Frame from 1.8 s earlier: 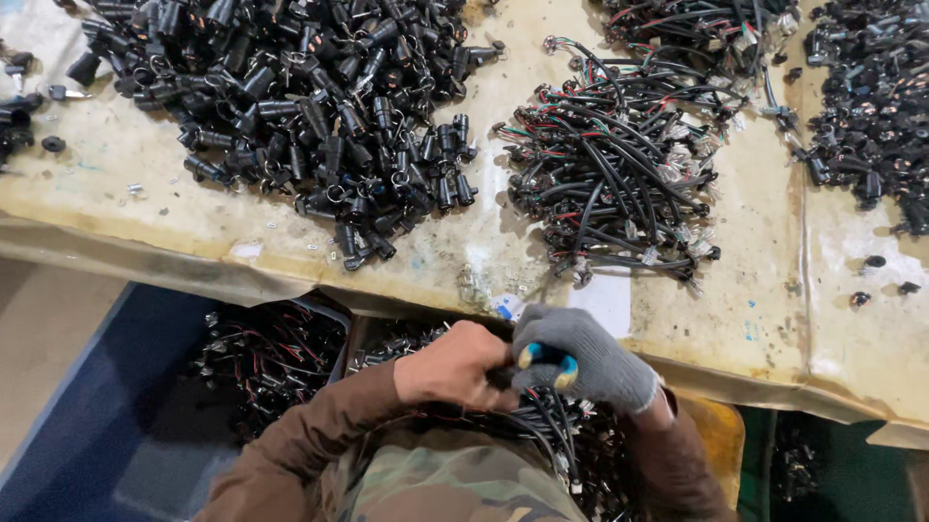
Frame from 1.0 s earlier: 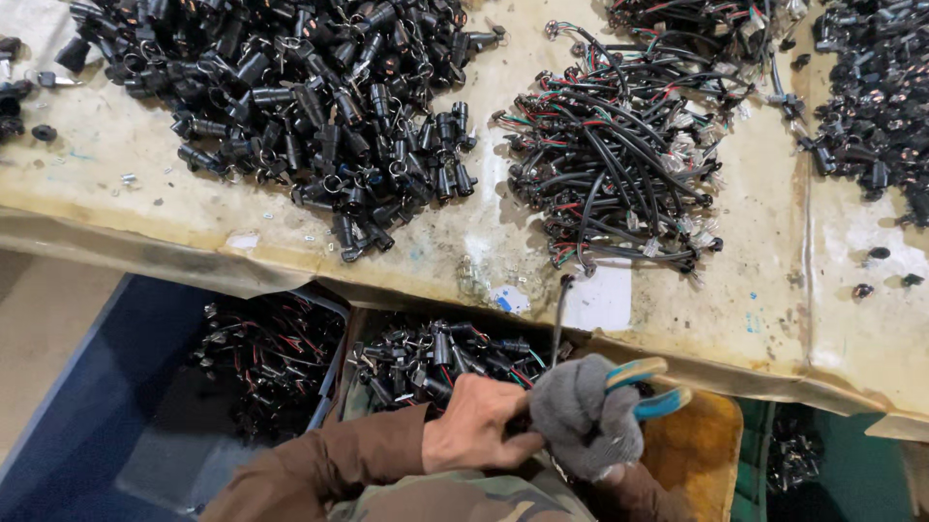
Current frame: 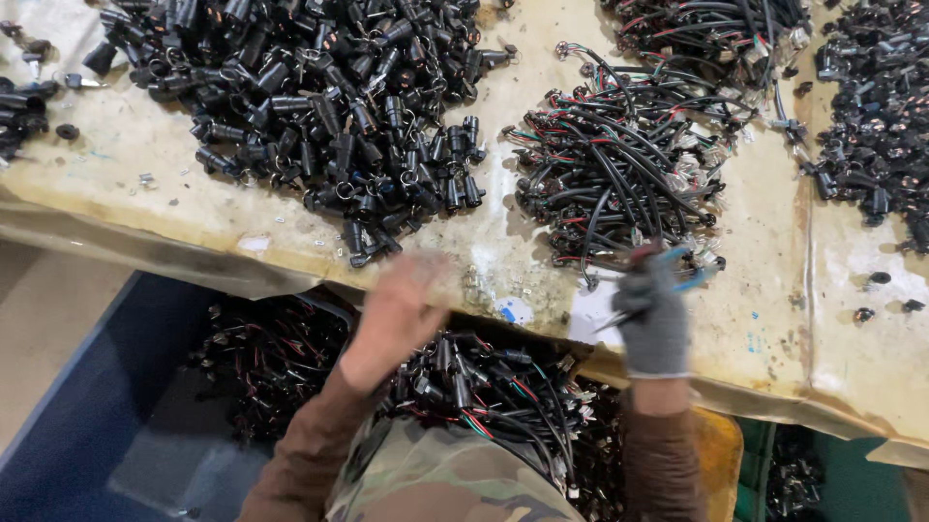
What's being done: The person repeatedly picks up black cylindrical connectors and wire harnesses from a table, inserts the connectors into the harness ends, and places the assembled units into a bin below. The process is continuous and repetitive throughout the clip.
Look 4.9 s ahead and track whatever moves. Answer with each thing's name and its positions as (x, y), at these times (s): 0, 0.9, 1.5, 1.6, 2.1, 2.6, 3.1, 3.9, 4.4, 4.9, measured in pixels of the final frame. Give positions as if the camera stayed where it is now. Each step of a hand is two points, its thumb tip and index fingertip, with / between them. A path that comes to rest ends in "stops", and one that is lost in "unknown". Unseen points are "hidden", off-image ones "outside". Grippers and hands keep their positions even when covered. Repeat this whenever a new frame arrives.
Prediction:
blue and yellow handled pliers: (668, 276) (560, 294) (583, 341) (579, 356) (536, 332) (548, 366) (657, 415) (562, 245) (812, 244) (519, 293)
black cylindrical connector: hidden (500, 311) (486, 321) (490, 341) (490, 349) (491, 363) (524, 431) hidden hidden hidden
black wire harness: (624, 312) (600, 275) (607, 268) (594, 278) (557, 278) (563, 296) (576, 351) hidden hidden hidden
black cylindrical connector: hidden hidden hidden hidden hidden hidden hidden hidden (477, 196) (471, 219)
left hand: (448, 302)/(443, 260) (513, 325)/(514, 295) (506, 340)/(517, 307) (514, 359)/(518, 329) (501, 357)/(511, 324) (504, 387)/(503, 358) (540, 452)/(538, 422) (454, 442)/(494, 410) (469, 204)/(487, 189) (453, 203)/(484, 196)
right hand: (661, 252)/(648, 249) (529, 298)/(528, 299) (540, 323)/(550, 309) (533, 346)/(538, 327) (502, 337)/(511, 327) (507, 358)/(518, 348) (660, 452)/(618, 439) (550, 244)/(566, 233) (738, 241)/(732, 247) (522, 310)/(522, 276)

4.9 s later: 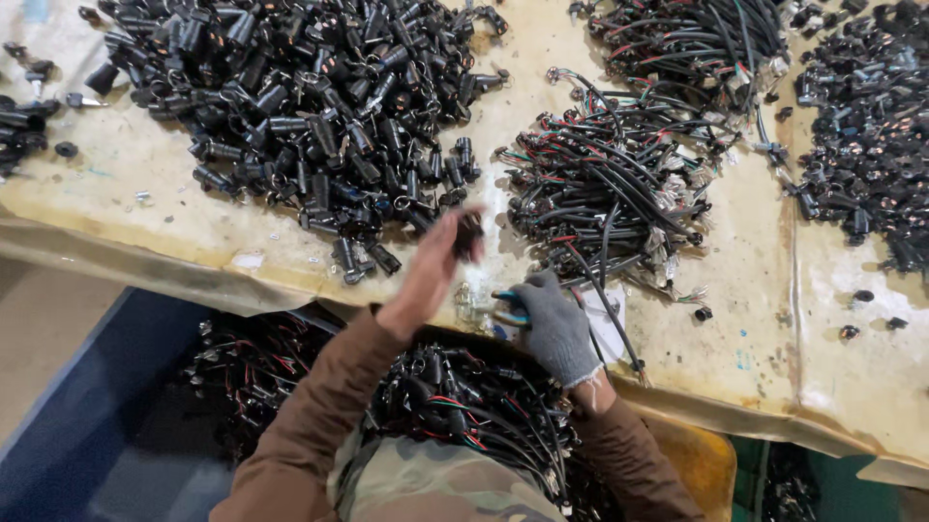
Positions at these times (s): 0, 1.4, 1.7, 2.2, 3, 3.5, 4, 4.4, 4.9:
blue and yellow handled pliers: (514, 307) (530, 411) (543, 375) (636, 433) (593, 291) (532, 302) (532, 307) (571, 375) (558, 354)
black cylindrical connector: (467, 235) (491, 415) (490, 384) (514, 451) hidden hidden hidden hidden hidden
black wire harness: (602, 304) (501, 310) (506, 305) (529, 352) hidden hidden hidden hidden hidden
black cylindrical connector: hidden hidden hidden hidden (463, 161) (465, 153) (461, 293) (504, 371) (489, 368)
black wire harness: hidden hidden hidden hidden hidden hidden hidden (562, 296) (531, 292)
left hand: (450, 219)/(480, 212) (500, 447)/(509, 414) (503, 402)/(491, 381) (535, 478)/(533, 453) (466, 434)/(499, 399) (480, 171)/(480, 152) (484, 304)/(462, 277) (522, 399)/(520, 372) (506, 378)/(488, 358)
right hand: (517, 325)/(517, 291) (509, 419)/(507, 397) (507, 374)/(517, 367) (626, 445)/(589, 453) (545, 297)/(555, 285) (517, 309)/(531, 299) (518, 315)/(529, 308) (533, 384)/(538, 358) (511, 351)/(520, 336)

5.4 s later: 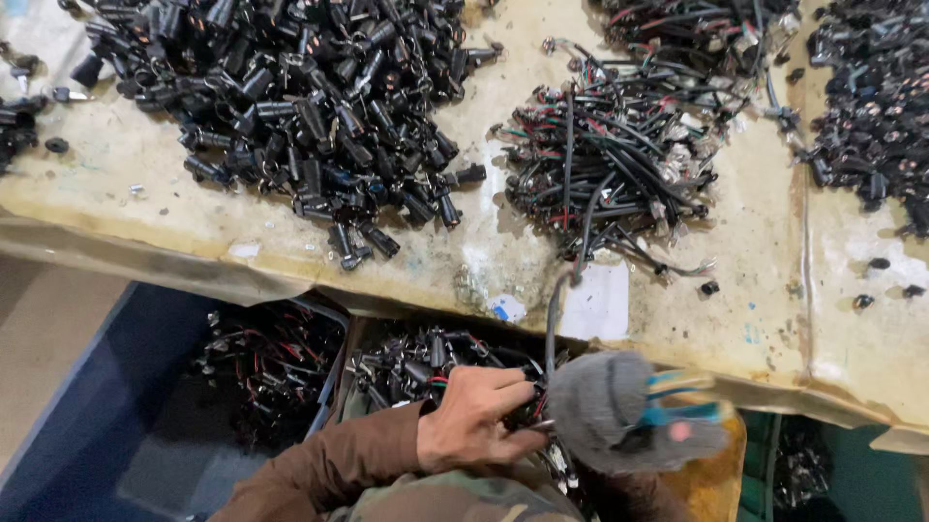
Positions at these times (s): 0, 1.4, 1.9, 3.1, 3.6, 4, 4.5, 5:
blue and yellow handled pliers: (675, 402) (549, 389) (648, 354) (589, 228) (586, 188) (520, 269) (505, 269) (542, 262)
black cylindrical connector: (520, 413) (501, 374) (515, 389) (465, 262) (562, 412) hidden hidden hidden
black wire harness: (553, 319) (542, 291) (553, 301) (509, 230) (635, 422) hidden hidden hidden
black cylindrical connector: (469, 175) (469, 175) (469, 175) (469, 175) (469, 175) (469, 175) (477, 176) (482, 289)
black wire harness: hidden hidden hidden (562, 185) (540, 214) (583, 200) (583, 200) (591, 208)
left hand: (536, 433)/(519, 410) (526, 392)/(508, 366) (529, 400)/(513, 386) (474, 257)/(486, 217) (478, 392)/(524, 405) (478, 295)/(492, 287) (483, 201)/(467, 171) (502, 307)/(515, 270)
right hand: (684, 438)/(631, 421) (534, 373)/(528, 357) (675, 381)/(622, 366) (564, 217)/(587, 209) (571, 195)/(590, 187) (518, 276)/(520, 260) (521, 284)/(509, 255) (524, 263)/(528, 252)

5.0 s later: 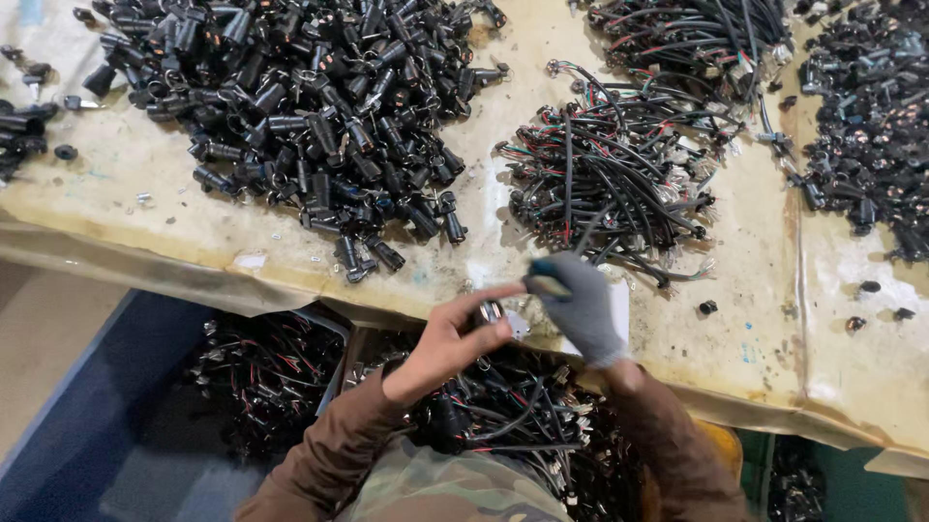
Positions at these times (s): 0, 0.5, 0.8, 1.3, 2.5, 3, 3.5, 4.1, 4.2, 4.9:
blue and yellow handled pliers: (544, 283) (560, 375) (660, 411) (632, 394) (524, 291) (524, 292) (553, 399) (652, 396) (655, 386) (578, 250)
black cylindrical connector: (489, 312) (498, 376) (512, 403) (527, 420) hidden hidden hidden hidden hidden hidden
black wire harness: (592, 229) (505, 294) (521, 310) (515, 326) hidden hidden hidden hidden hidden hidden
black cylindrical connector: hidden hidden hidden hidden (482, 224) (483, 323) (508, 403) (533, 436) (531, 446) (451, 439)
black wire harness: hidden hidden hidden hidden hidden hidden (544, 289) (567, 359) (558, 346) (538, 451)
left hand: (506, 327)/(518, 291) (511, 402)/(503, 373) (528, 416)/(529, 394) (541, 442)/(529, 415) (485, 243)/(487, 210) (481, 305)/(493, 323) (524, 421)/(519, 395) (541, 455)/(546, 426) (544, 465)/(539, 438) (464, 467)/(494, 454)
right hand: (526, 283)/(530, 272) (513, 361)/(520, 358) (622, 406)/(613, 397) (615, 410)/(588, 412) (508, 305)/(529, 280) (517, 295)/(531, 283) (525, 405)/(524, 381) (679, 413)/(623, 410) (658, 392)/(617, 410) (555, 258)/(564, 258)

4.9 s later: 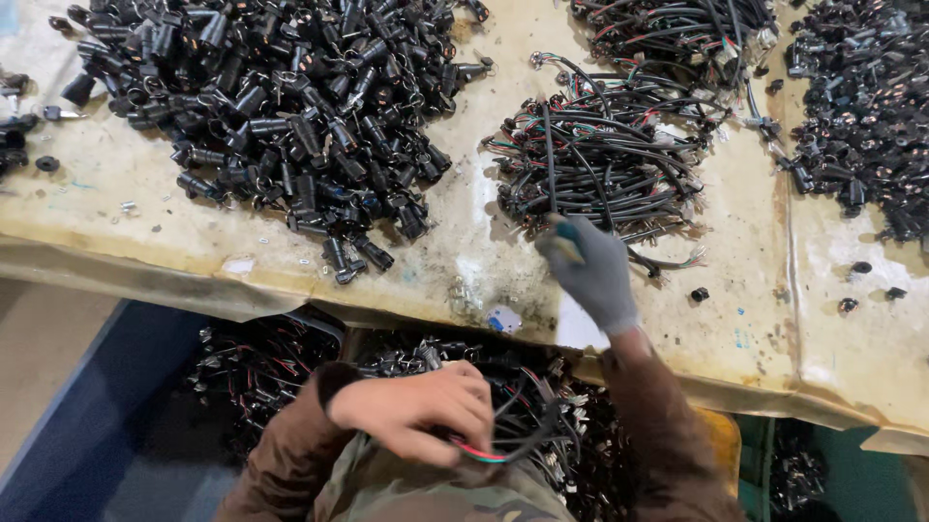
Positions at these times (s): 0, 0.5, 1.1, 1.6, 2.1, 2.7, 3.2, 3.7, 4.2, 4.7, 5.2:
blue and yellow handled pliers: (565, 241) (683, 150) (905, 64) (507, 284) (529, 281) (544, 347) (623, 414) (696, 160) (523, 282) (516, 283) (625, 348)
black wire harness: (550, 162) (596, 139) hidden hidden hidden hidden hidden hidden hidden hidden hidden
black cylindrical connector: hidden hidden (461, 196) (472, 288) (485, 316) (493, 355) (512, 424) hidden hidden hidden hidden
black wire harness: hidden hidden hidden hidden (606, 220) (499, 273) (550, 327) hidden hidden hidden hidden
black cylindrical connector: hidden hidden hidden hidden hidden hidden hidden hidden (444, 200) (444, 212) (490, 348)
left hand: (457, 460)/(486, 446) (435, 176)/(453, 153) (466, 207)/(461, 186) (459, 262)/(486, 280) (508, 338)/(514, 324) (509, 370)/(495, 350) (544, 435)/(538, 410) (449, 444)/(503, 416) (444, 224)/(460, 203) (461, 221)/(442, 202) (516, 379)/(513, 351)
right hand: (543, 250)/(551, 250) (632, 172)/(643, 163) (787, 69)/(797, 57) (509, 297)/(511, 271) (512, 296)/(527, 282) (510, 343)/(526, 332) (597, 401)/(571, 418) (675, 160)/(703, 179) (533, 259)/(533, 256) (503, 286)/(515, 273) (551, 324)/(555, 317)

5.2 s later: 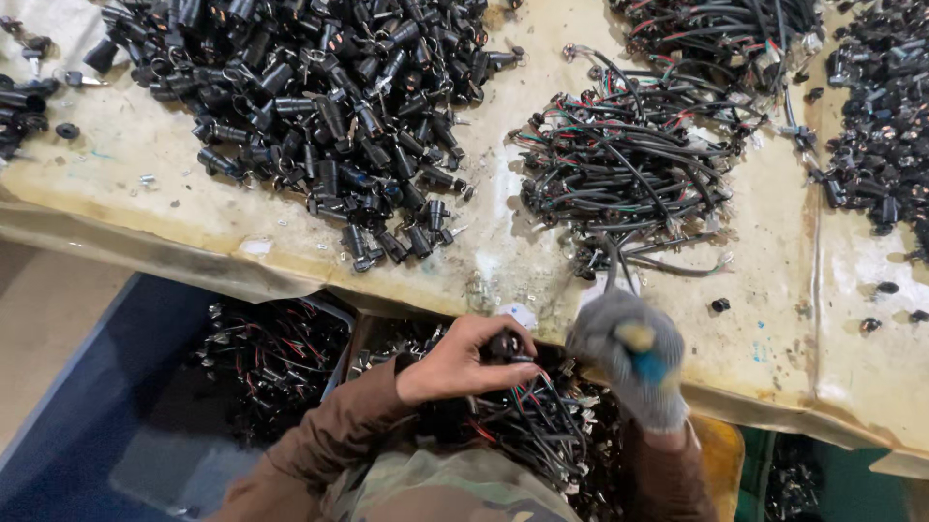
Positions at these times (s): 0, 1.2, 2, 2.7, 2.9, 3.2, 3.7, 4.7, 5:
blue and yellow handled pliers: (643, 355) (569, 362) (653, 425) (678, 198) (714, 328) (552, 350) (565, 343) (537, 282) (590, 385)
black cylindrical connector: (502, 345) (514, 370) (521, 423) hidden hidden hidden hidden hidden hidden
black wire harness: (613, 268) (523, 271) (548, 322) hidden hidden hidden hidden hidden hidden
black wire harness: hidden hidden hidden (663, 192) (665, 243) (606, 252) (548, 280) (619, 235) (562, 215)
black cylindrical connector: hidden hidden hidden hidden hidden hidden hidden (494, 278) (516, 364)
left hand: (528, 379)/(525, 350) (524, 388)/(516, 362) (542, 435)/(543, 406) (463, 444)/(505, 401) (506, 366)/(521, 322) (515, 338)/(521, 310) (521, 340)/(524, 323) (487, 283)/(510, 268) (526, 394)/(534, 367)
right hand: (568, 325)/(573, 319) (537, 374)/(535, 352) (628, 434)/(596, 429) (631, 216)/(639, 203) (670, 290)/(652, 285) (520, 337)/(532, 314) (527, 332)/(531, 315) (529, 287)/(542, 273) (549, 372)/(552, 352)

